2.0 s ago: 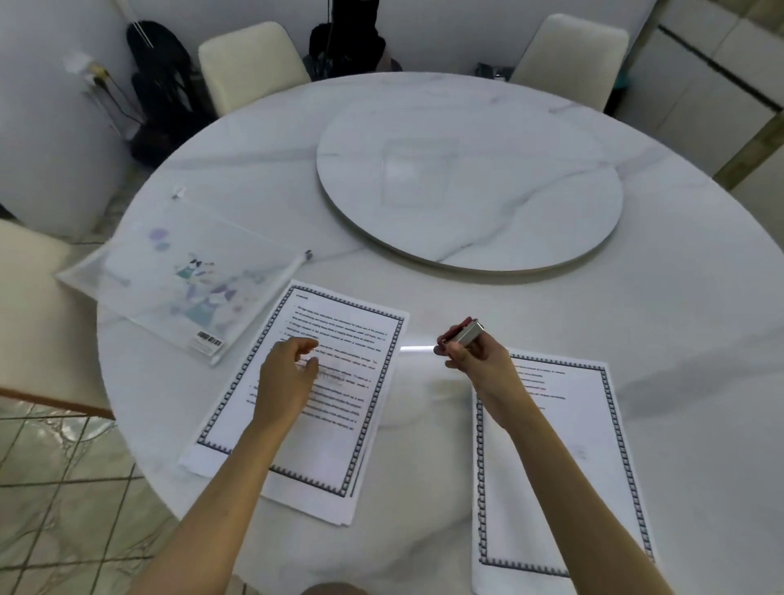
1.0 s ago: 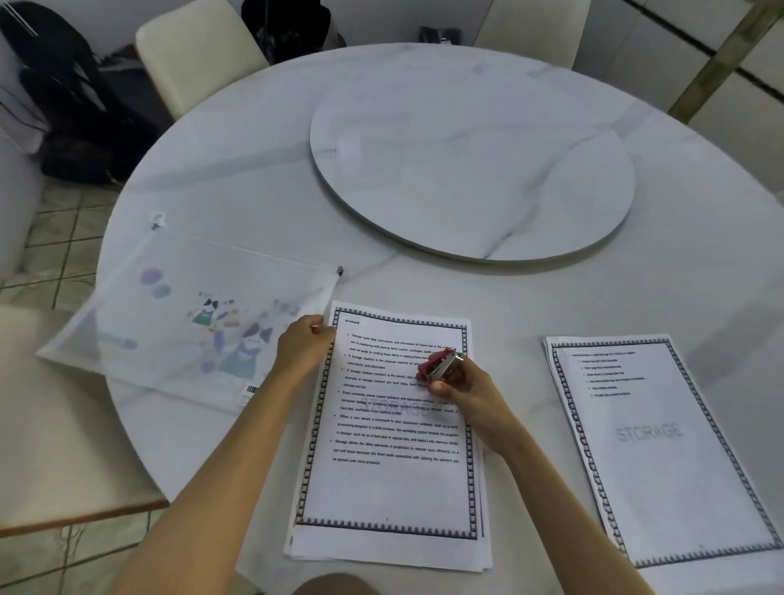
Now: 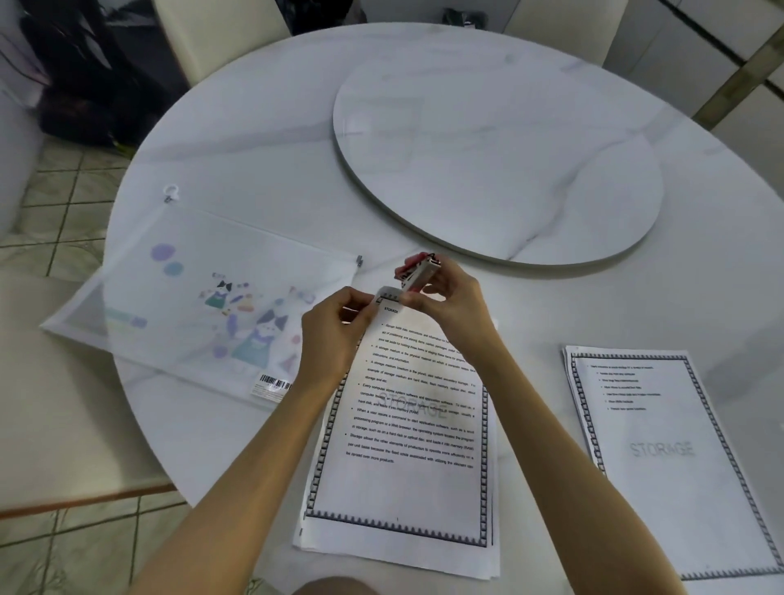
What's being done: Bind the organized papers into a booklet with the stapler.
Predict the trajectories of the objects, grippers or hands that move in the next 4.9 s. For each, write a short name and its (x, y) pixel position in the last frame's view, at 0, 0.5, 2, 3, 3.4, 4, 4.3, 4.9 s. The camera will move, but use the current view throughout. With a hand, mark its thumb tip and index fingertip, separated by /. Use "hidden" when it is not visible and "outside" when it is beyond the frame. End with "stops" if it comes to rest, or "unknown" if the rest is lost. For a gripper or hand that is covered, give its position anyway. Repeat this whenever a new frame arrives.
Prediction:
small red stapler: (419, 271) (414, 283) (415, 292) (486, 316) (511, 359) (519, 378) (518, 382) (525, 377)
paper stack with full-text top page: (404, 432) (400, 433) (392, 448) (400, 462) (399, 451) (412, 438) stops
left hand: (377, 301)/(377, 303) (383, 305)/(381, 302) (407, 316)/(397, 295) (376, 340)/(378, 338) (357, 328)/(355, 324) (361, 337)/(351, 319) (357, 336)/(359, 321) (363, 317)/(360, 338)
right hand: (395, 296)/(405, 266) (395, 313)/(402, 277) (398, 311)/(402, 294) (466, 336)/(471, 312) (488, 371)/(494, 358) (493, 385)/(504, 375) (492, 388)/(503, 377) (499, 388)/(506, 373)

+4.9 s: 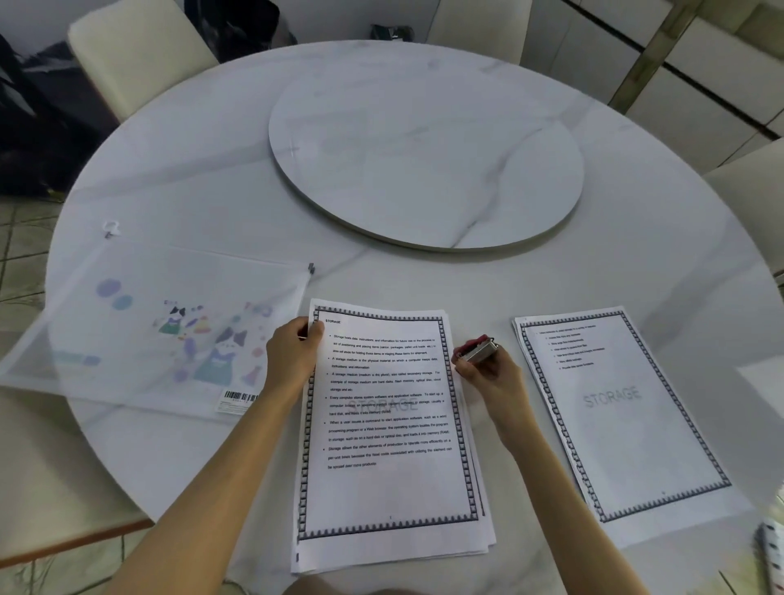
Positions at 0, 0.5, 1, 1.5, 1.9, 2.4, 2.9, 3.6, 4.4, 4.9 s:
small red stapler: (477, 351) (418, 297) (383, 290) (379, 294) (380, 294) (383, 292) (382, 299) (377, 309) (383, 315) (451, 338)
paper stack with full-text top page: (386, 429) (390, 430) (387, 435) (381, 437) (382, 441) (377, 445) (378, 448) (386, 455) (389, 467) (390, 470)
left hand: (318, 320)/(318, 341) (343, 325)/(336, 325) (359, 323)/(355, 310) (359, 322)/(358, 310) (361, 327)/(356, 319) (358, 324)/(356, 317) (365, 322)/(357, 317) (377, 335)/(359, 306) (378, 352)/(366, 319) (351, 351)/(350, 347)
right hand: (455, 365)/(460, 350) (399, 323)/(406, 299) (365, 317)/(369, 285) (367, 323)/(369, 290) (366, 324)/(365, 294) (368, 323)/(366, 294) (366, 331)/(366, 299) (362, 331)/(362, 307) (366, 343)/(367, 315) (431, 355)/(441, 338)

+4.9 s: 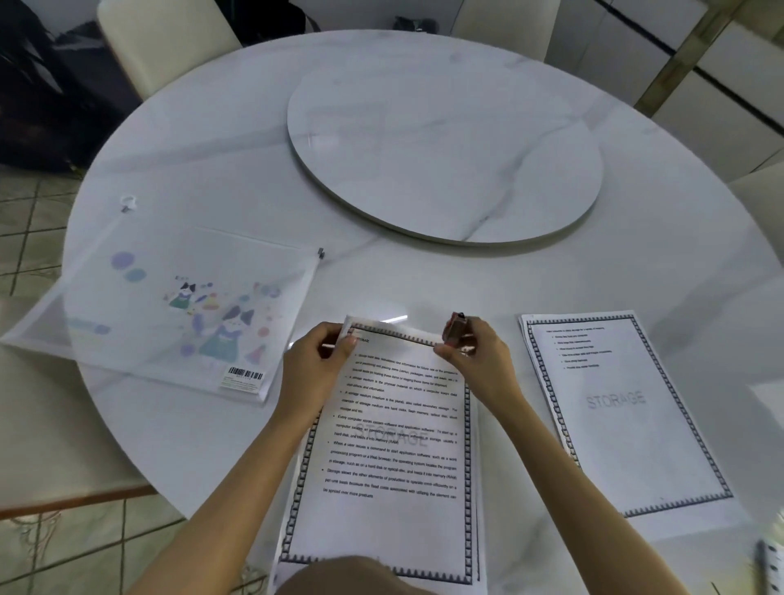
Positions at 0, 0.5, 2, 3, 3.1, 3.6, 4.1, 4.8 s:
small red stapler: (456, 329) (491, 353) (507, 356) stops
paper stack with full-text top page: (386, 454) (392, 454) (610, 411) (684, 328) (706, 313) (685, 330) (641, 349) (656, 294)
paper stack with short-list top page: (619, 415) (619, 415) (619, 415) (692, 257) outside outside hidden hidden
left hand: (355, 334)/(354, 331) (331, 399)/(330, 372) (588, 402)/(574, 373) (665, 318)/(687, 318) (693, 321)/(701, 308) (705, 357)/(643, 329) (628, 347)/(622, 335) (631, 334)/(615, 318)
right hand: (434, 345)/(446, 329) (491, 366)/(503, 348) (671, 376)/(666, 365) outside outside outside (741, 334)/(767, 303) (763, 329)/(744, 312)

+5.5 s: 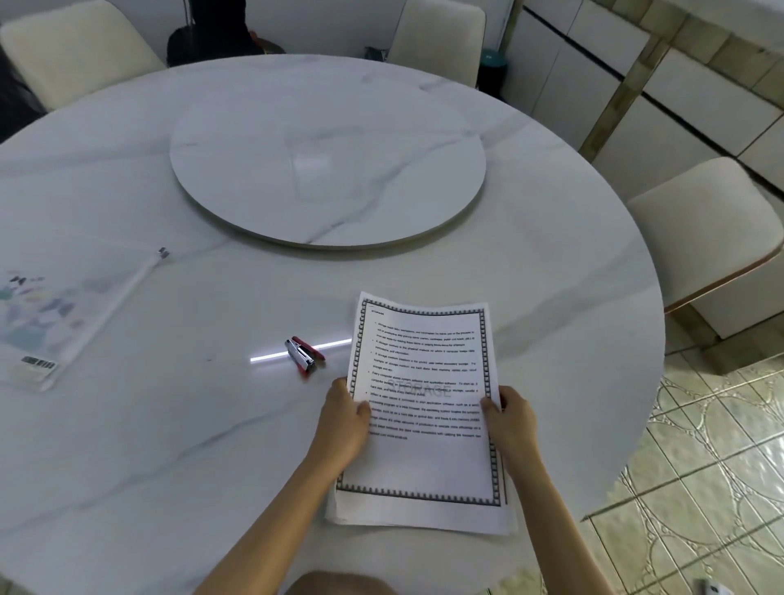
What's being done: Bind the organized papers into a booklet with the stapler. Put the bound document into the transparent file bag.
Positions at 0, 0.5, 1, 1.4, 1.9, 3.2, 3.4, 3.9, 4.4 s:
paper stack with full-text top page: (424, 411) (422, 414) (417, 415) (412, 396) stops
transparent zip file bag with cartoon print: (55, 304) (55, 304) (55, 304) (55, 304) (50, 300) (132, 340) (170, 354) (212, 317) (167, 289)
left hand: (364, 399)/(361, 380) (357, 407)/(361, 372) (363, 415)/(341, 394) (208, 400)/(224, 381) (44, 361)/(32, 328) outside outside (2, 354)/(1, 341) outside
right hand: (488, 397)/(483, 398) (489, 409)/(487, 389) (484, 408)/(496, 391) (407, 380)/(408, 361) (235, 351)/(234, 334) (169, 264)/(168, 259) (184, 268)/(185, 266) (203, 246)/(191, 245) (205, 200)/(192, 193)

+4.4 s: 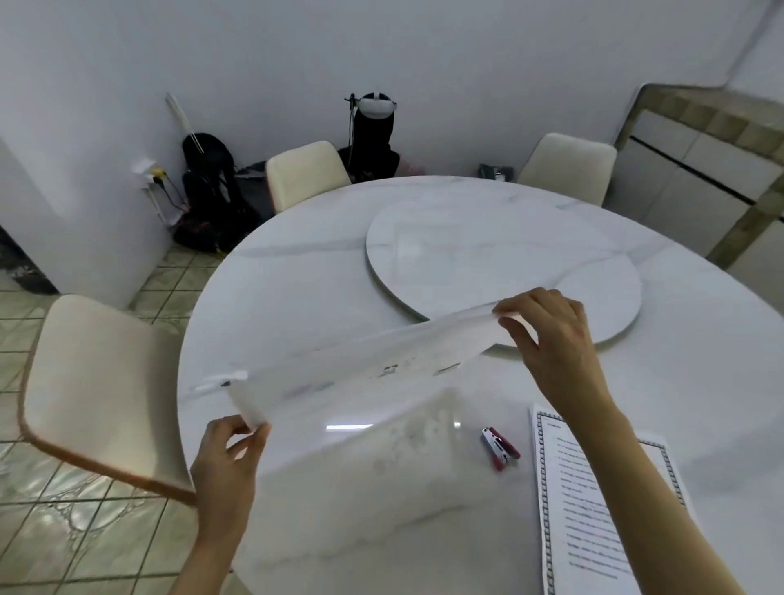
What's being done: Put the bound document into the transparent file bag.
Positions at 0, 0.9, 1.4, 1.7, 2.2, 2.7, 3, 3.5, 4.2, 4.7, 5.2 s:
paper stack with full-text top page: (588, 509) (588, 509) (588, 509) (588, 509) (588, 509) (588, 509) (588, 509) (615, 542) (627, 543) (646, 561) (746, 504)
transparent zip file bag with cartoon print: (374, 366) (440, 419) (435, 441) (439, 434) (406, 439) (318, 387) (376, 402) (408, 412) (387, 422) (386, 434) (394, 439)
left hand: (262, 426)/(256, 425) (472, 357)/(473, 349) (499, 397)/(499, 401) (480, 388)/(491, 395) (433, 404)/(447, 404) (389, 362)/(393, 355) (418, 406)/(416, 409) (457, 425)/(454, 425) (465, 434)/(461, 426) (478, 443)/(471, 433) (485, 464)/(482, 460)
right hand: (508, 318)/(500, 312) (548, 332)/(544, 328) (557, 337)/(551, 336) (565, 345)/(560, 343) (619, 384)/(619, 356) (667, 559)/(737, 587) (658, 559)/(740, 591) (662, 567)/(732, 575) (688, 555)/(683, 552) (716, 550)/(702, 551) outside

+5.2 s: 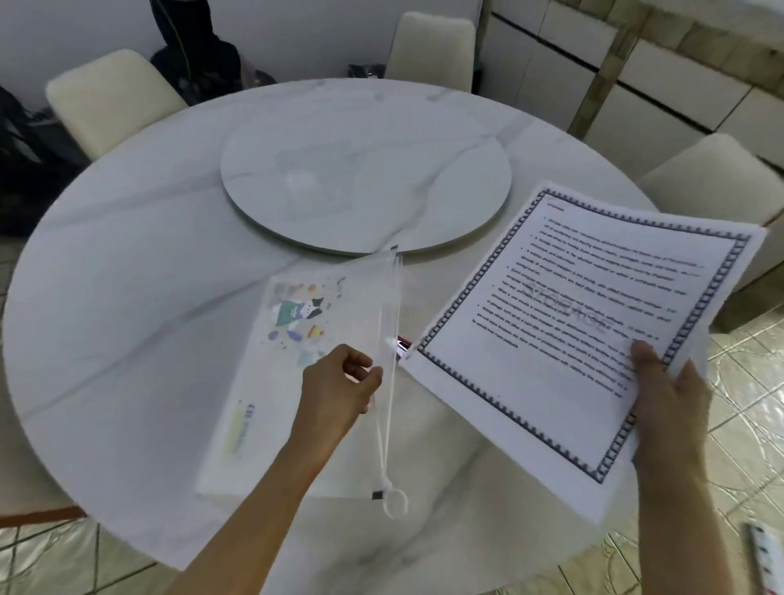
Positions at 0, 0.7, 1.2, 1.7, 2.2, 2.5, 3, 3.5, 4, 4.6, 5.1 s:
paper stack with full-text top page: (582, 329) (542, 332) (536, 318) (469, 352) (469, 345) (462, 343) (460, 342) (448, 363) (442, 372) (445, 363) (456, 348)
transparent zip file bag with cartoon print: (306, 374) (309, 371) (311, 362) (319, 355) (324, 350) (320, 343) (316, 336) (311, 351) (299, 348) (297, 343) (302, 347)
left hand: (378, 369)/(373, 366) (381, 364)/(376, 366) (383, 354)/(378, 355) (392, 353)/(390, 356) (392, 346)/(391, 348) (378, 337)/(374, 336) (378, 335)/(374, 334) (378, 350)/(375, 350) (371, 354)/(366, 353) (365, 339)/(359, 338) (363, 350)/(360, 346)
right hand: (640, 341)/(633, 332) (592, 343)/(586, 345) (582, 322)/(576, 321) (518, 345)/(512, 334) (516, 336)/(508, 329) (509, 341)/(500, 329) (503, 347)/(491, 340) (525, 331)/(509, 324) (502, 363)/(490, 348) (518, 353)/(499, 346) (517, 349)/(506, 344)

